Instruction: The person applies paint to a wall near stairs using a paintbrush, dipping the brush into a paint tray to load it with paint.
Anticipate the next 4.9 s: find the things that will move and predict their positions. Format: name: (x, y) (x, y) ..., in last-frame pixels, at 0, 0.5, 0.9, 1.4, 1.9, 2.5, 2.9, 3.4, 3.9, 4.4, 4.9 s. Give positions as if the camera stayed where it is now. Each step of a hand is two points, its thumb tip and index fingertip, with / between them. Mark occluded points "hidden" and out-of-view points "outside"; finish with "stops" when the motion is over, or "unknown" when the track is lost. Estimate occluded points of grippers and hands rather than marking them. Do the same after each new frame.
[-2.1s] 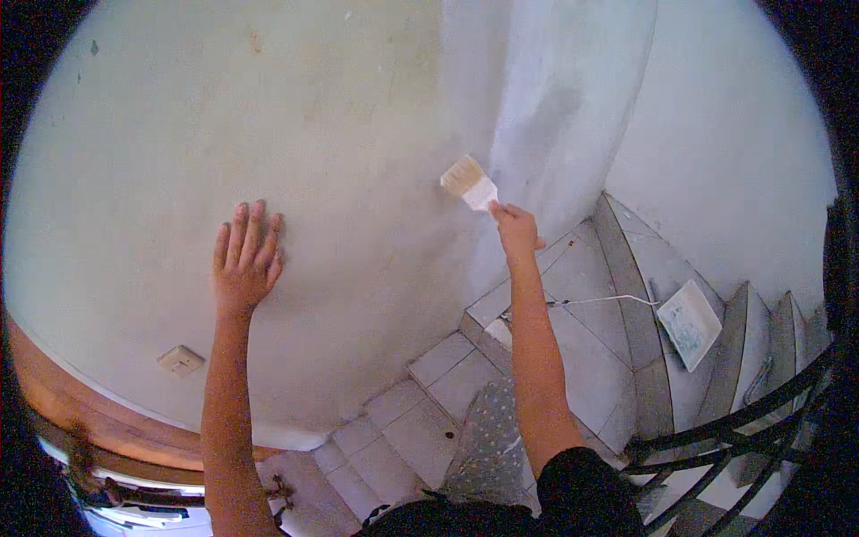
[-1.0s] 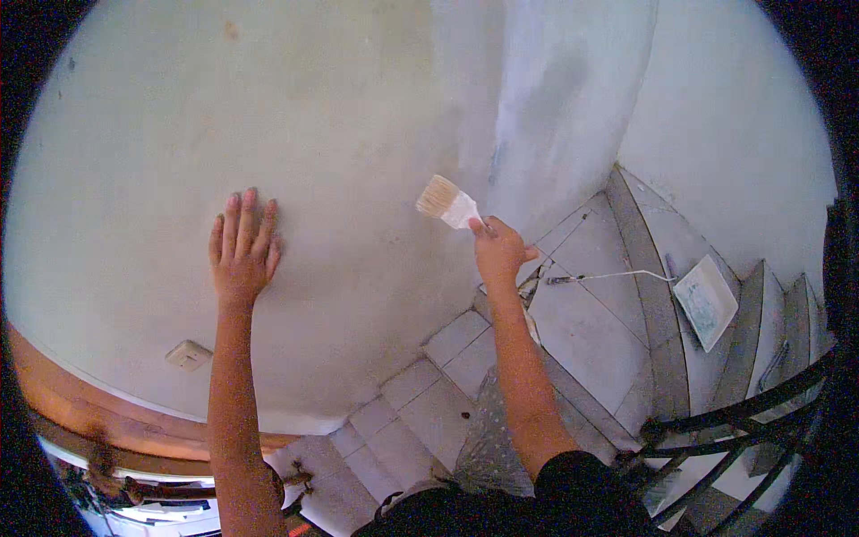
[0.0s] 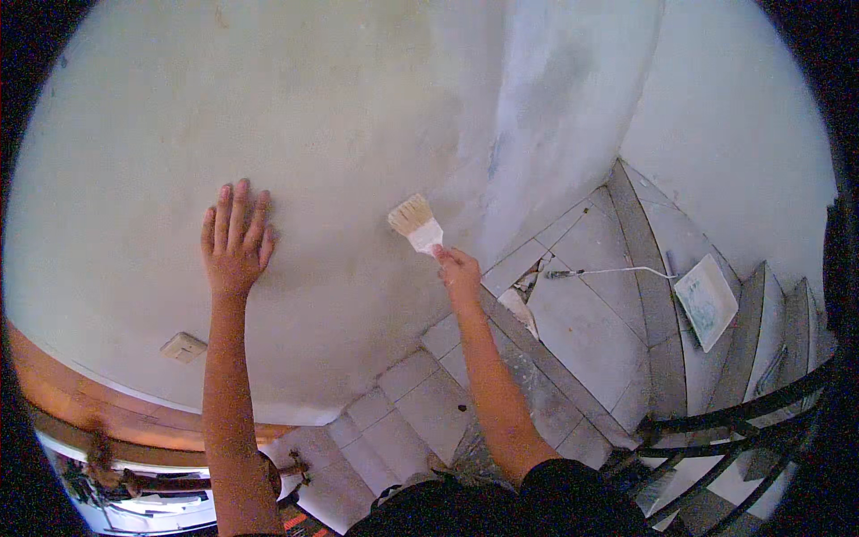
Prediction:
white paintbrush with tan bristles: (423, 231) (406, 238) (416, 258) (427, 258) (424, 258) (443, 234) (451, 246) (453, 239) (459, 242) (469, 234) (470, 197)
right hand: (435, 249)/(439, 260) (421, 259)/(432, 265) (424, 278)/(435, 288) (434, 276)/(443, 286) (435, 272)/(442, 290) (454, 251)/(460, 267) (463, 257)/(472, 274) (467, 252)/(479, 265) (471, 248)/(483, 262) (481, 242)/(492, 252) (480, 211)/(487, 229)

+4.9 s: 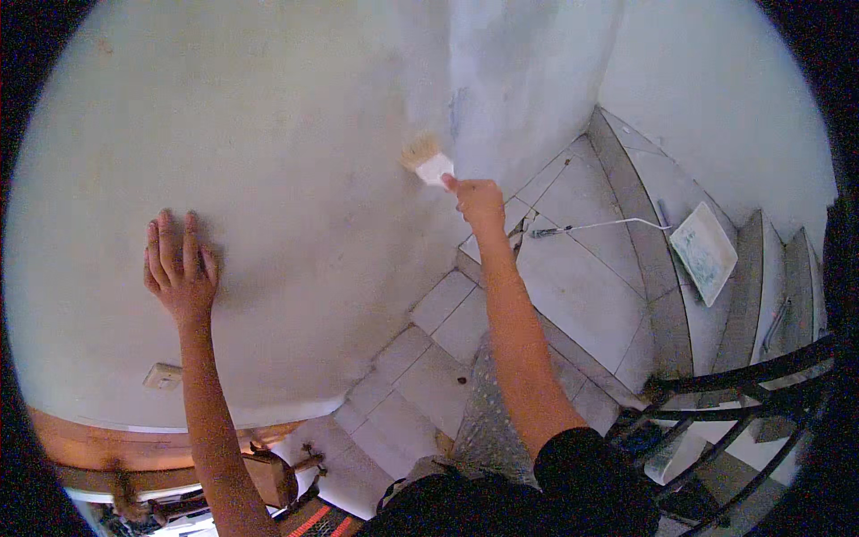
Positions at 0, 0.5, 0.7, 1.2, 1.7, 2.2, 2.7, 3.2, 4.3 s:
white paintbrush with tan bristles: (432, 165) (439, 201) (431, 153) (433, 206) (426, 149) (428, 174) (444, 159) (422, 182) (406, 230)
right hand: (445, 180)/(457, 198) (453, 215)/(475, 219) (448, 169)/(467, 182) (443, 216)/(462, 226) (446, 165)/(466, 175) (443, 183)/(457, 198) (456, 174)/(471, 186) (437, 205)/(445, 225) (419, 255)/(429, 263)

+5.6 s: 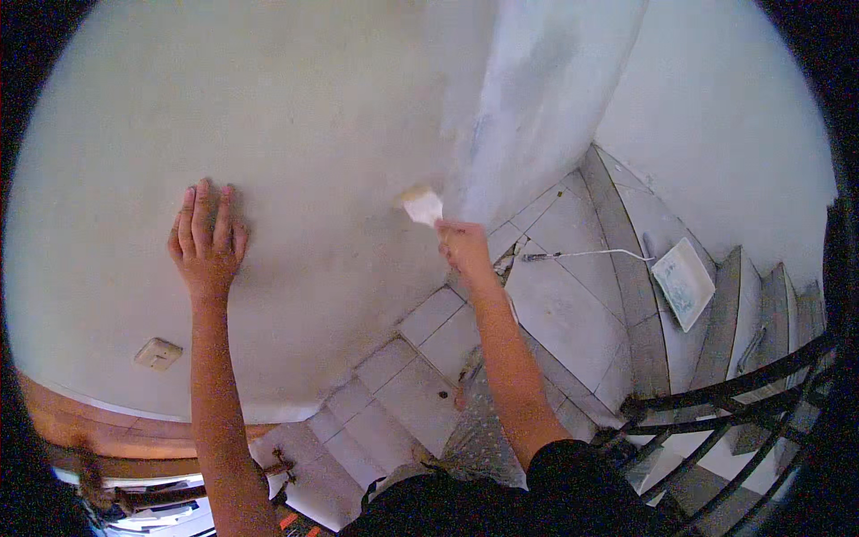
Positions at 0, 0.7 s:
white paintbrush with tan bristles: (424, 207) (447, 225)
right hand: (440, 226)/(440, 232) (455, 249)/(455, 245)

